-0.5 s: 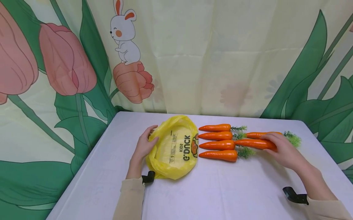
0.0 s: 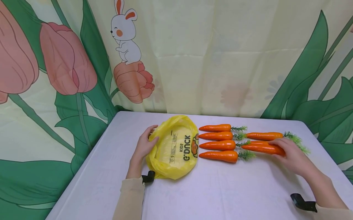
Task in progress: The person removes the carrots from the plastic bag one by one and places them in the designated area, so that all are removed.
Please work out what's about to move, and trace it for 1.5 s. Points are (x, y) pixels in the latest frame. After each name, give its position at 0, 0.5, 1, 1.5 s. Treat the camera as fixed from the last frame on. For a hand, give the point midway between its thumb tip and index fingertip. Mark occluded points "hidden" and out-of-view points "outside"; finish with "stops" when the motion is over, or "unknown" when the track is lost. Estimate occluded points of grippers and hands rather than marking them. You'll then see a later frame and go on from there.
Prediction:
orange carrot with green leaves: (265, 149) (272, 154) (271, 157) (272, 158)
right hand: (274, 151) (279, 155) (279, 159) (285, 162)

